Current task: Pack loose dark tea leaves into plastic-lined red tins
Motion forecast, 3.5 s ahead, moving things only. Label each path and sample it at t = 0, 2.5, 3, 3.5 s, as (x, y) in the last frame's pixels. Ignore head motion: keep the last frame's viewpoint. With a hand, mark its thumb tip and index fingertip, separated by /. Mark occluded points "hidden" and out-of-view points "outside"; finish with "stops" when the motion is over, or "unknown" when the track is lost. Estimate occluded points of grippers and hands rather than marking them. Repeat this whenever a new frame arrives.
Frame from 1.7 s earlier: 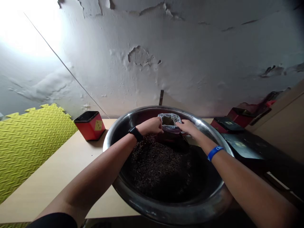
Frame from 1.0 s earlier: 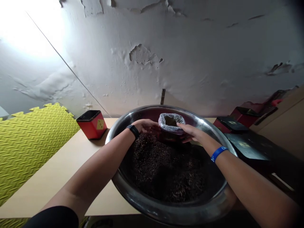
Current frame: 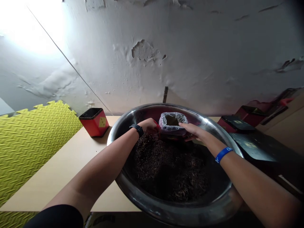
red tin lined with a plastic bag: (172, 127) (166, 130) stops
left hand: (160, 127)/(161, 127) (158, 117)/(161, 119) stops
right hand: (178, 123)/(179, 129) (164, 122)/(160, 118) unknown

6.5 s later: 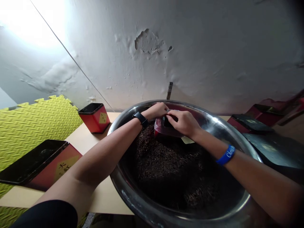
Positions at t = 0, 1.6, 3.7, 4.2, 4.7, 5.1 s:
handful of dark tea leaves: (170, 120) (172, 121) (166, 125) (169, 121) (163, 135) (158, 148)
right hand: (169, 117)/(166, 117) (169, 126)/(168, 122) (161, 133)/(156, 126) (172, 121)/(167, 123) (160, 184)/(143, 165) (165, 200)/(146, 181)

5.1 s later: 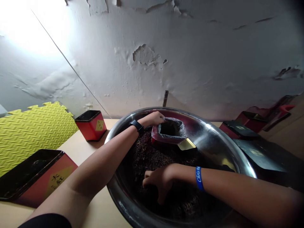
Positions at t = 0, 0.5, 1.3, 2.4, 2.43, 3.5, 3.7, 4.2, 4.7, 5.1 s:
handful of dark tea leaves: (155, 155) (149, 173) (165, 130) hidden hidden (171, 122) (166, 129) hidden hidden hidden
right hand: (163, 210)/(144, 190) (149, 182)/(146, 180) (165, 131)/(163, 131) (178, 216)/(142, 194) (178, 216)/(143, 196) (167, 130)/(162, 124) (166, 132)/(163, 130) (145, 165)/(137, 156) (146, 174)/(142, 175) (129, 149)/(133, 138)

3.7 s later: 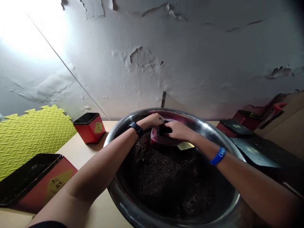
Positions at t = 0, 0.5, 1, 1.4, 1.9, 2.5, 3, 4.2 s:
handful of dark tea leaves: (165, 130) hidden hidden hidden (145, 178) (163, 128) (162, 128) (147, 176)
right hand: (165, 133)/(161, 130) (145, 166)/(137, 157) (146, 175)/(142, 176) (129, 150)/(132, 140) (150, 196)/(139, 173) (159, 138)/(155, 135) (164, 127)/(161, 127) (152, 181)/(140, 175)

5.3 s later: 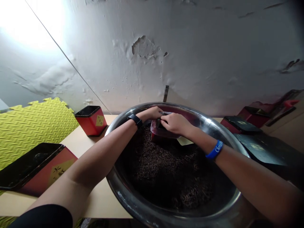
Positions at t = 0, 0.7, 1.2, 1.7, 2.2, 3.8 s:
handful of dark tea leaves: (162, 123) (157, 142) (152, 158) (173, 117) (166, 121) (168, 123)
right hand: (161, 120)/(162, 122) (153, 163)/(150, 159) (155, 166)/(148, 166) (168, 119)/(162, 117) (161, 121)/(158, 123) (169, 120)/(162, 122)

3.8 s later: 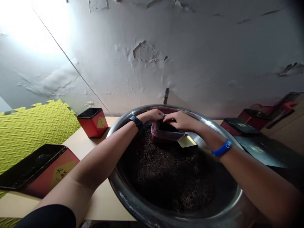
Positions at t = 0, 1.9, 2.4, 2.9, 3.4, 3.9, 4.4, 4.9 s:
red tin lined with a plastic bag: (169, 134) (169, 133) (168, 134) (169, 132) (169, 132) (168, 134) (170, 125) (169, 132)
handful of dark tea leaves: (169, 125) (171, 118) (161, 126) (155, 144) (148, 162) (164, 122) hidden hidden
right hand: (170, 122)/(162, 124) (167, 123)/(161, 119) (158, 127)/(154, 129) (165, 196)/(142, 173) (150, 169)/(142, 167) (159, 127)/(154, 124) (150, 147)/(149, 147) (153, 172)/(150, 174)

